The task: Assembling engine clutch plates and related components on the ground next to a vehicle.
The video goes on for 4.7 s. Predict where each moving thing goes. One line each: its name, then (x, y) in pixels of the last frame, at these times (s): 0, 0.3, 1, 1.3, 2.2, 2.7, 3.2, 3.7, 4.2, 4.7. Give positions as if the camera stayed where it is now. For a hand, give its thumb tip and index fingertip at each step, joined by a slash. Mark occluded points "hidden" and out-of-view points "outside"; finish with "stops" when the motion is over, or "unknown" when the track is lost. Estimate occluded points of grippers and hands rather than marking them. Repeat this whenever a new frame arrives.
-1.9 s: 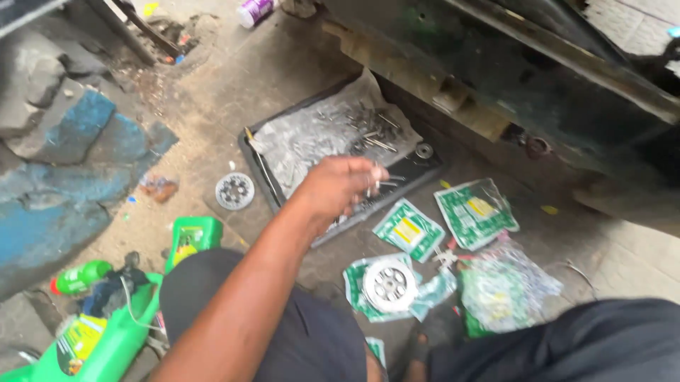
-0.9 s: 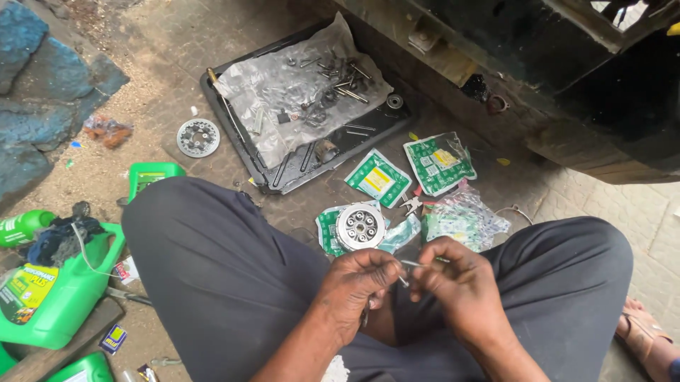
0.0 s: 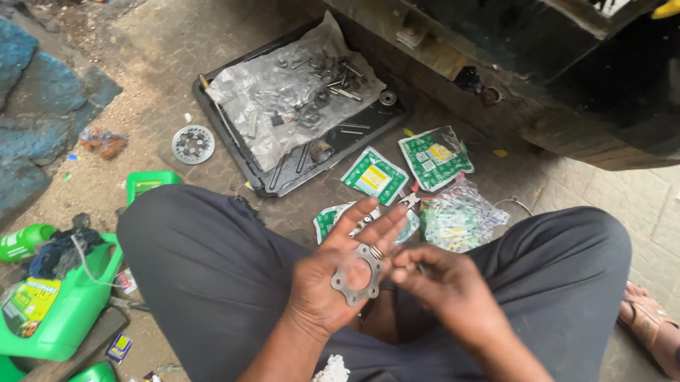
six-lobed metal clutch lifter plate: (357, 274) (365, 250) (372, 230) (371, 231) (372, 218) (370, 217) hidden hidden hidden hidden
left hand: (317, 231)/(378, 207) (379, 198)/(386, 188) (364, 227)/(362, 226) (356, 222)/(357, 221) (364, 226)/(361, 212) (365, 225)/(358, 211) (359, 221)/(356, 210) (359, 222)/(357, 211) (358, 225)/(355, 210) (360, 229)/(353, 210)
right hand: (401, 271)/(398, 265) (381, 224)/(384, 231) (382, 228)/(384, 232) (380, 227)/(382, 232) (379, 204)/(379, 199) (369, 203)/(368, 200) (368, 210)/(368, 210) (369, 211)/(363, 208) (369, 212)/(370, 208) (367, 212)/(369, 207)

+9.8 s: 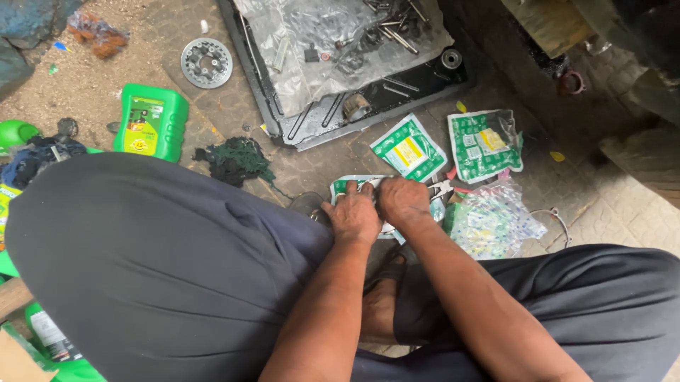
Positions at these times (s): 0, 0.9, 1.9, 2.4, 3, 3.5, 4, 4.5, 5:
right hand: (383, 194)/(389, 189) (401, 225)/(397, 218) (390, 224)/(388, 220) (393, 225)/(397, 224) (393, 223)/(396, 220) (392, 223)/(395, 221) (392, 226)/(396, 227) stops

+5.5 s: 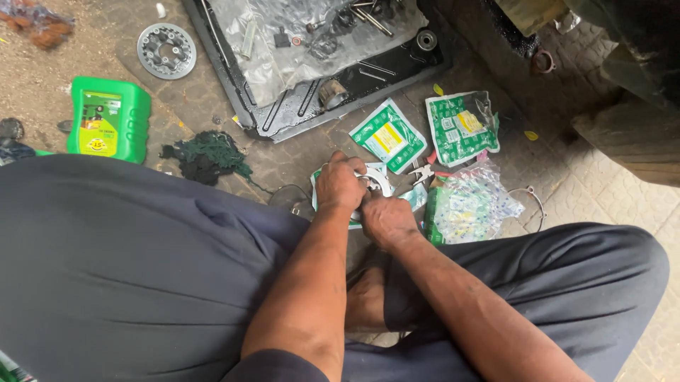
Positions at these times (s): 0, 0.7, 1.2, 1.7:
left hand: (367, 182)/(365, 175) (365, 185)/(370, 179) (365, 185)/(365, 178) (393, 140)/(400, 121)
right hand: (371, 212)/(373, 212) (369, 210)/(372, 207) (373, 212)/(376, 214) (611, 27)/(637, 6)

